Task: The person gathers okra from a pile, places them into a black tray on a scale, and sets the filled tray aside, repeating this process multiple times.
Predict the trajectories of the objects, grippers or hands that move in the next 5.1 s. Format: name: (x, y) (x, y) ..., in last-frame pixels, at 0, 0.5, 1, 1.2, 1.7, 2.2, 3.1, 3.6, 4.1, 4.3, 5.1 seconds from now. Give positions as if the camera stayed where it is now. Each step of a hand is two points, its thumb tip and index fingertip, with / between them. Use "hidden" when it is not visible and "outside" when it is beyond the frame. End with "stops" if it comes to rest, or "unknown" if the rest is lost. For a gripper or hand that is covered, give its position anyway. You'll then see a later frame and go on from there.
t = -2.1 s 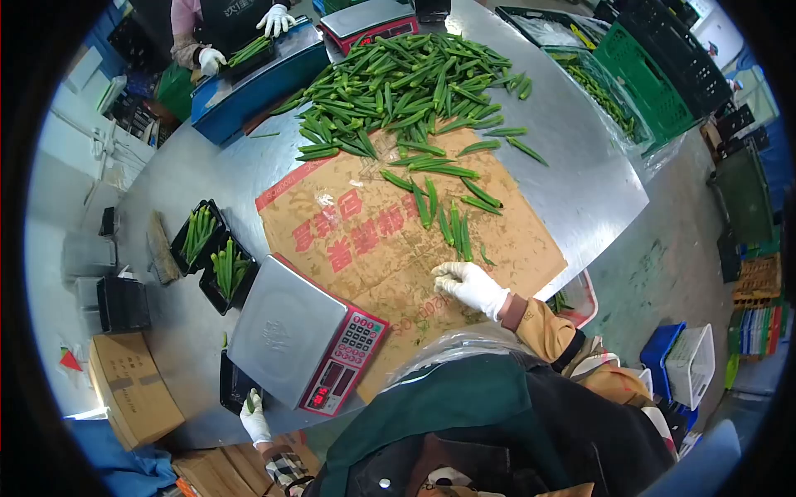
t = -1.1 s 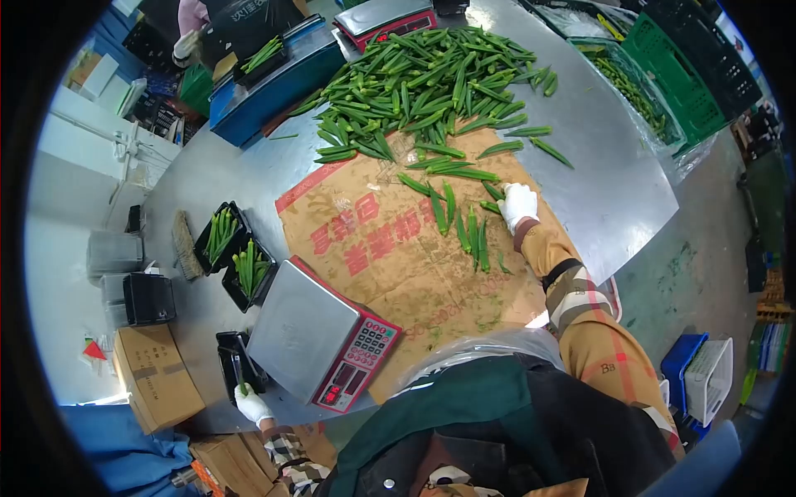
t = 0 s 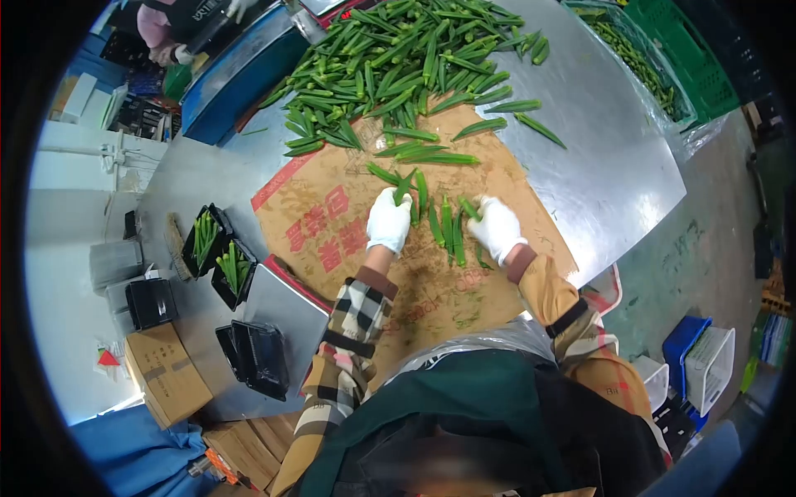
bunch of okra: (435, 205) (432, 208) (425, 203) (421, 174) (444, 164) (468, 160) (468, 136) (456, 197) (421, 263) (422, 257) (391, 302)
left hand: (405, 200)/(396, 193) (385, 195)/(381, 191) (407, 199)/(400, 197) (381, 179)/(379, 166) (428, 210)/(417, 187) (420, 198)/(428, 175) (407, 152)/(409, 147) (438, 195)/(439, 183) (424, 279)/(420, 249) (392, 283)/(381, 255) (358, 320)/(371, 283)
right hand: (470, 222)/(476, 204) (488, 243)/(491, 230) (452, 231)/(454, 222) (462, 186)/(462, 166) (481, 133)/(475, 119) (515, 139)/(513, 123) (525, 125)/(525, 110) (478, 205)/(473, 199) (436, 291)/(425, 258) (466, 266)/(462, 241) (419, 322)/(404, 288)

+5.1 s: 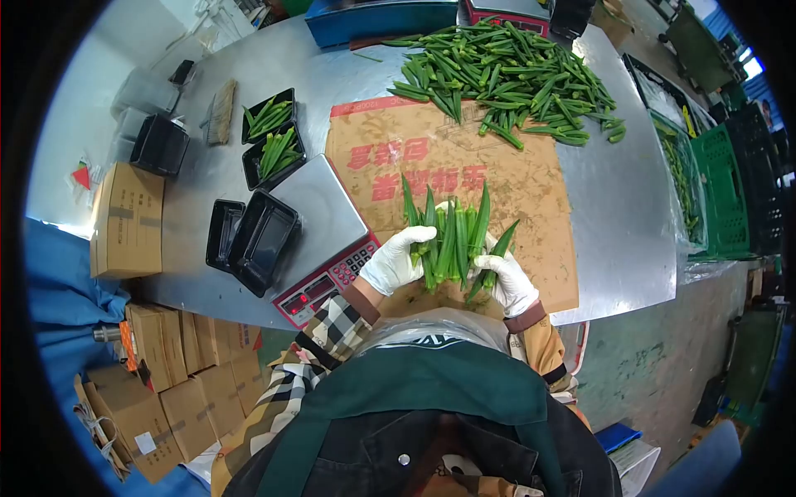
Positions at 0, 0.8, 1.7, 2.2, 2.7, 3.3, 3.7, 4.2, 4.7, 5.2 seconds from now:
black plastic tray: (262, 241) (262, 241) (262, 241) (262, 241) (262, 241) (262, 241) (263, 213) (260, 157) (268, 156) (269, 123)
bunch of okra: (450, 239) (408, 233) (252, 223) (256, 244) (256, 244) (256, 244) (259, 215) (258, 158) (267, 155) (270, 124)
few okra pods: (495, 257) (459, 248) (483, 248) (449, 250) (391, 237) (430, 241) (434, 248) (451, 249) (445, 245) (457, 237)
left hand: (432, 230)/(451, 210) (391, 209)/(420, 200) (259, 233)/(244, 216) (213, 240)/(208, 227) (386, 276)/(373, 229) (231, 249)/(194, 247) (234, 236)/(229, 226) (238, 171)/(224, 179) (244, 172)/(254, 172) (254, 123)/(263, 119)
right hand: (476, 262)/(468, 232) (434, 258)/(430, 230) (459, 240)/(459, 240) (439, 254)/(439, 241) (385, 256)/(380, 240) (422, 237)/(418, 230) (428, 239)/(424, 236) (446, 239)/(443, 237) (440, 233)/(436, 232) (452, 226)/(449, 225)

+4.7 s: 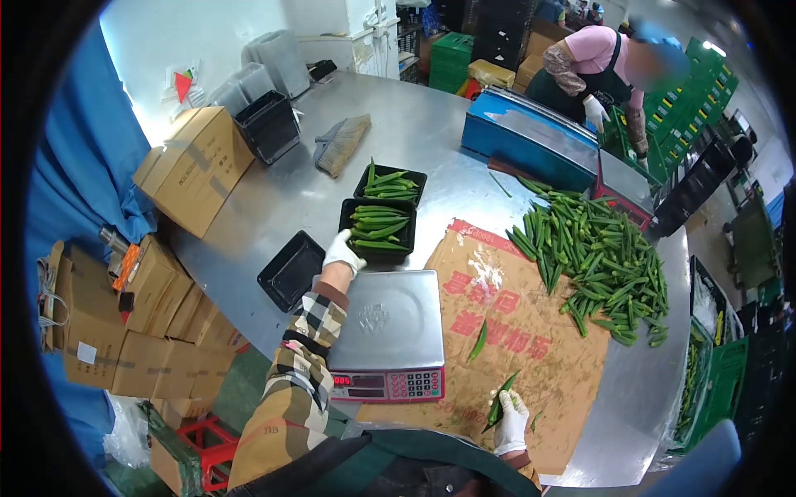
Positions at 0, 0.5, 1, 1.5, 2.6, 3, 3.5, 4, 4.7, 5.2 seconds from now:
black plastic tray: (377, 229) (388, 192) (544, 126) (544, 126) (544, 126) (544, 126) (544, 126) (544, 126) hidden hidden
black plastic tray: (291, 270) (291, 270) (291, 270) (284, 266) (364, 319) (383, 333) (381, 321) stops
bunch of okra: (377, 227) (389, 193) (548, 121) (548, 121) (548, 121) (548, 121) (548, 121) hidden hidden hidden
few okra pods: (500, 401) (508, 400) (521, 386) (486, 345) (373, 312) (384, 324) stops
okra pod: (479, 340) (479, 340) (479, 340) (489, 341) (383, 347) hidden hidden hidden hidden hidden
heap of okra: hidden hidden hidden hidden (591, 275) (591, 275) (591, 275) (602, 280) (565, 342) (554, 370)
left hand: (348, 229)/(354, 232) (380, 188)/(388, 188) (345, 209)/(340, 200) (295, 286)/(297, 284) (374, 376)/(376, 367) (421, 381)/(416, 373) (590, 260)/(583, 238) (625, 249)/(612, 233) (556, 369)/(580, 343) (497, 430)/(526, 404)
right hand: (503, 393)/(500, 389) (512, 388)/(509, 386) (516, 377)/(518, 376) (488, 341)/(488, 341) (427, 336)/(409, 332) (548, 379)/(538, 373) (635, 350)/(631, 358) (641, 287)/(633, 290) (584, 362)/(584, 351) (539, 379)/(549, 357)

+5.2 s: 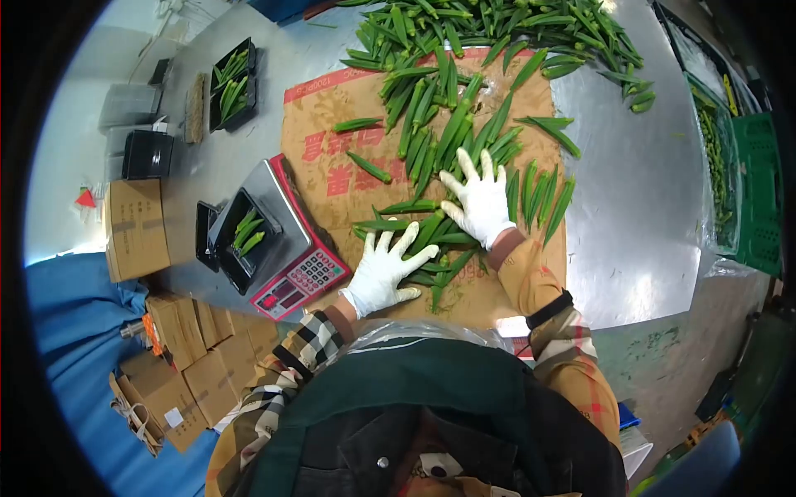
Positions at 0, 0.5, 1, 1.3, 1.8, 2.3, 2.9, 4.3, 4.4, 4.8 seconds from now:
heap of okra: (466, 186) (443, 220) (398, 265) stops
bunch of okra: (423, 242) (421, 272) (414, 276) (406, 275) (415, 277) (425, 281) (438, 265) (441, 258) (442, 254) (440, 251)
left hand: (415, 293)/(434, 249) (377, 309)/(372, 274) (365, 288)/(358, 269) (368, 292)/(359, 263) (389, 284)/(378, 269) (403, 297)/(404, 285) (423, 299)/(420, 287) (409, 264)/(394, 243) (417, 270)/(405, 245) (386, 261)/(377, 243)
right hand: (447, 206)/(447, 173) (500, 268)/(507, 235) (481, 321)/(479, 308) (442, 285)/(434, 272) (439, 305)/(426, 294) (456, 303)/(443, 291) (460, 270)/(455, 259) (445, 282)/(436, 266) (448, 278)/(439, 268) (464, 280)/(459, 270)

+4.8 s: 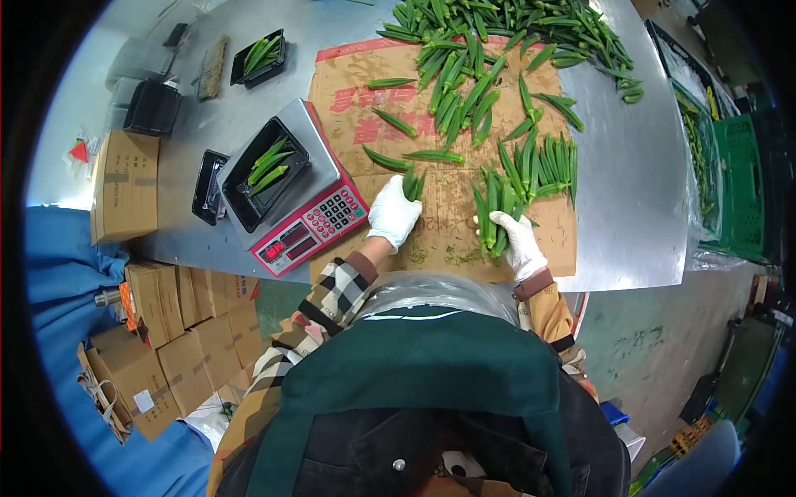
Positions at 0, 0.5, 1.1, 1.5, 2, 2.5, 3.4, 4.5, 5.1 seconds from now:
black plastic tray: (265, 173) (265, 173) (265, 173) (265, 173) (265, 173) (265, 173) (265, 173) (265, 173) (273, 155)
bunch of okra: (460, 204) (451, 218) (328, 184) (269, 170) (269, 170) (269, 170) (269, 170) (269, 170) (280, 155)
okra pod: hidden hidden hidden (302, 211) (440, 245) (385, 226) (384, 229) (398, 231) (378, 225)
okra pod: hidden hidden hidden hidden (273, 214) (300, 219) hidden (285, 243) (285, 243)
left hand: (415, 200)/(407, 183) (417, 183)/(445, 187) (259, 142)/(292, 148) (201, 143)/(230, 140) (205, 198)/(206, 189) (308, 238)/(295, 235) (199, 202)/(194, 198) (246, 212)/(256, 202) (243, 182)/(246, 174)
right hand: (495, 215)/(488, 209) (470, 212)/(459, 205) (324, 177)/(310, 174) (283, 166)/(279, 170) (436, 213)/(428, 206) (371, 208)/(366, 203) (370, 240)/(392, 230) (391, 196)/(387, 199) (381, 230)/(376, 218)

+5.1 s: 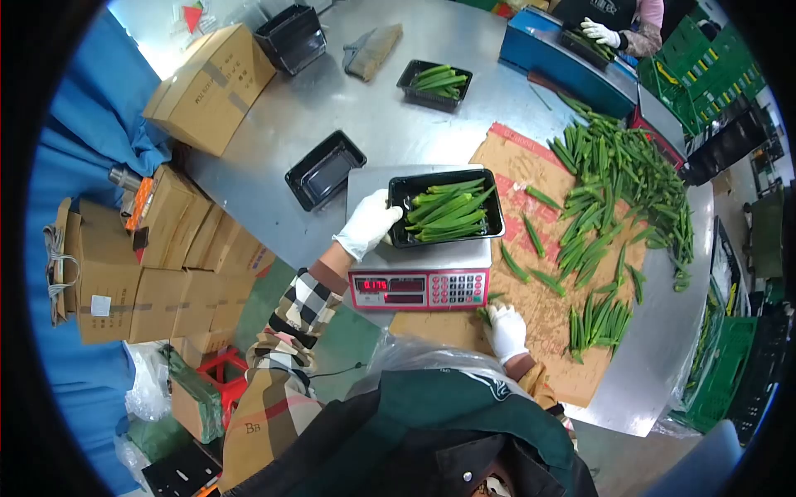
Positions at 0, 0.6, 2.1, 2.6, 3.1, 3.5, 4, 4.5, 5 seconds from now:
black plastic tray: (445, 207) (429, 131) (432, 124) stops
black plastic tray: (325, 170) (325, 170) (347, 148) (459, 220) (447, 219) stops
bunch of okra: (448, 210) (430, 134) (433, 124) stops
okra pod: (485, 316) (487, 310) (565, 356) (585, 348) hidden hidden hidden hidden hidden
bunch of okra: hidden hidden hidden hidden (549, 326) (603, 359) (622, 319) stops
few okra pods: hidden hidden (541, 279) (541, 279) (541, 279) (537, 276) (535, 274) (541, 318) (555, 336)
left hand: (400, 210)/(400, 200) (398, 124)/(394, 120) (337, 153)/(333, 147) (484, 275)/(504, 259) (542, 307)/(555, 283) (549, 288)/(559, 270) (554, 283)/(564, 277) (565, 314)/(575, 313) (575, 335)/(580, 334)
right hand: (485, 321)/(487, 310) (489, 317)/(488, 296) (561, 348)/(565, 340) (578, 349)/(588, 345) (553, 330)/(552, 327) (599, 357)/(601, 344) (618, 327)/(628, 322) stops

